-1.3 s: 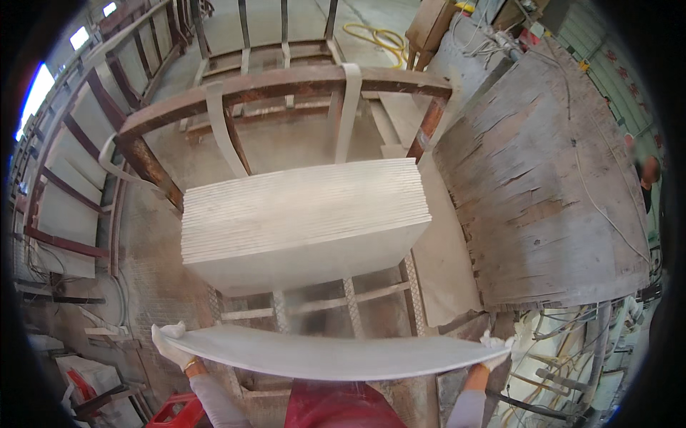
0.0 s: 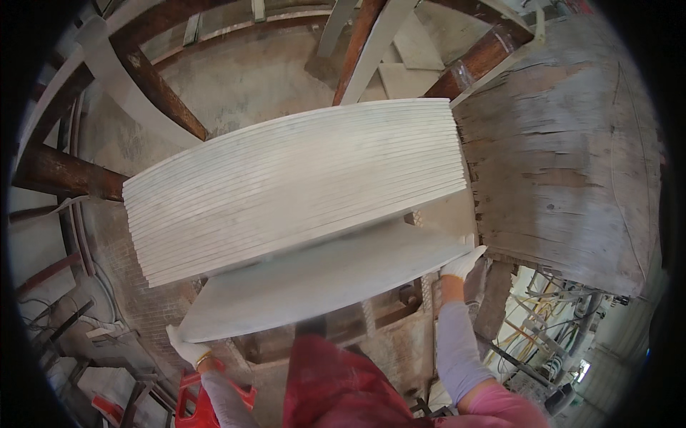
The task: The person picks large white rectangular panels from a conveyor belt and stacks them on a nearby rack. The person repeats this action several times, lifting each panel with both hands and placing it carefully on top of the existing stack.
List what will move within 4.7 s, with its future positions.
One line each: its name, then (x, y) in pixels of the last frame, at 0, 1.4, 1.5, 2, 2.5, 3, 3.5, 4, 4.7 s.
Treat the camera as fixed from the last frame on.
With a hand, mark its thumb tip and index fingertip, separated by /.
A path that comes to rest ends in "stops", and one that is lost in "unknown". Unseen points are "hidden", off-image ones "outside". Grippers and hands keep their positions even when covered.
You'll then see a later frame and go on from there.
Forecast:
large white rectangular panel: (330, 282) (321, 281) (321, 280) (325, 278) (325, 277) (320, 264) (311, 226) stops
left hand: (168, 327)/(174, 317) (227, 320)/(226, 309) (225, 319)/(225, 308) (228, 319)/(226, 306) (223, 315)/(223, 304) (206, 297)/(215, 289) (249, 311)/(255, 313) (303, 331)/(300, 332) (348, 301)/(349, 300)
right hand: (479, 244)/(465, 231) (378, 274)/(379, 266) (377, 273)/(378, 266) (379, 274)/(379, 267) (372, 269)/(372, 264) (365, 254)/(361, 253) (365, 293)/(365, 279) (412, 352)/(409, 354) (414, 391)/(411, 390)

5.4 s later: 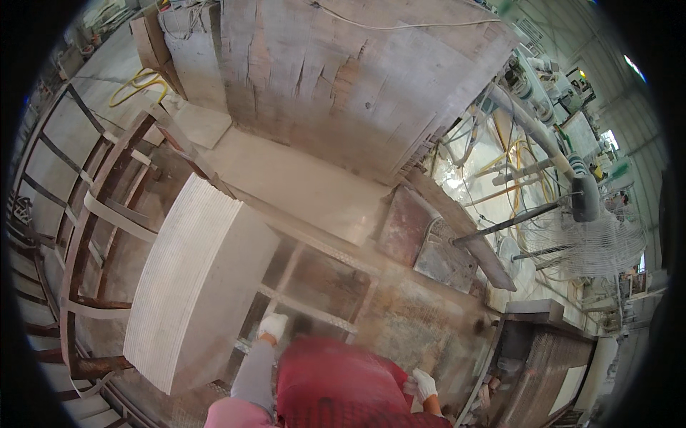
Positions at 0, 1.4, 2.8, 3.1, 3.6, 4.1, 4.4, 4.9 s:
large white rectangular panel: (220, 300) (213, 277) (239, 278) (231, 270) (231, 270) hidden hidden hidden
left hand: (284, 322)/(283, 320) (255, 215)/(253, 204) (257, 224)/(255, 221) (269, 281)/(270, 268) (250, 357)/(247, 359) (310, 315)/(306, 319) (389, 329)/(383, 332) (433, 349)/(426, 350)
right hand: (414, 373)/(413, 370) (253, 229)/(257, 224) (417, 382)/(418, 379) outside (393, 423)/(394, 419) outside (403, 421)/(402, 417) (399, 423)/(394, 420)

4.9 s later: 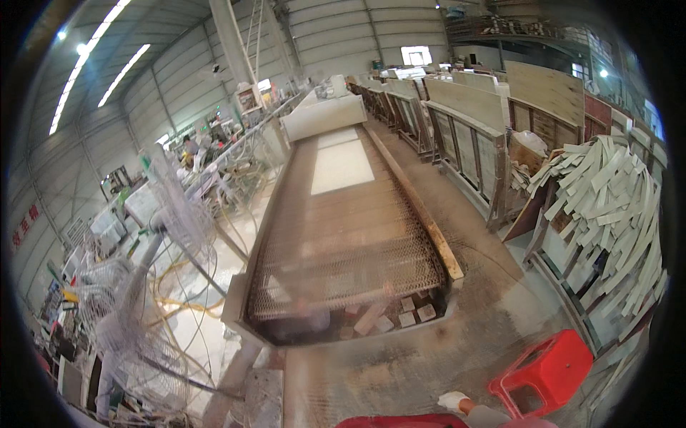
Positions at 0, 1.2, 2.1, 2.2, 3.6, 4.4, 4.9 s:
left hand: outside outside/(346, 426) outside outside outside outside (347, 421)/(348, 423)
right hand: (437, 404)/(439, 402) (436, 336)/(436, 338) (394, 334)/(392, 331) (393, 335)/(391, 333) (397, 343)/(394, 340) (399, 353)/(397, 350) (401, 353)/(399, 350)

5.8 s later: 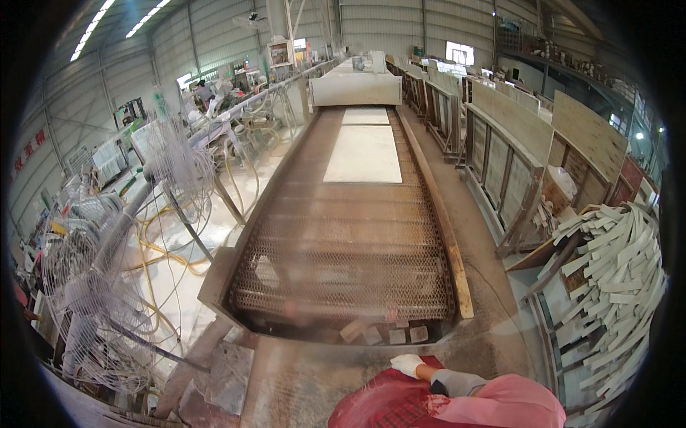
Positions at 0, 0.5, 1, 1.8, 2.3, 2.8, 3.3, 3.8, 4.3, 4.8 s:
left hand: (308, 418)/(313, 421) outside outside outside (309, 424)/(313, 424) (307, 427)/(312, 425) (310, 427)/(312, 425) outside (313, 425)/outside (315, 425)/(319, 427)
right hand: (393, 367)/(393, 364) (396, 370)/(395, 366) (399, 367)/(397, 365) (400, 369)/(399, 368) (401, 367)/(400, 367) (399, 368)/(398, 367) (400, 371)/(400, 372) (406, 373)/(404, 371) stops

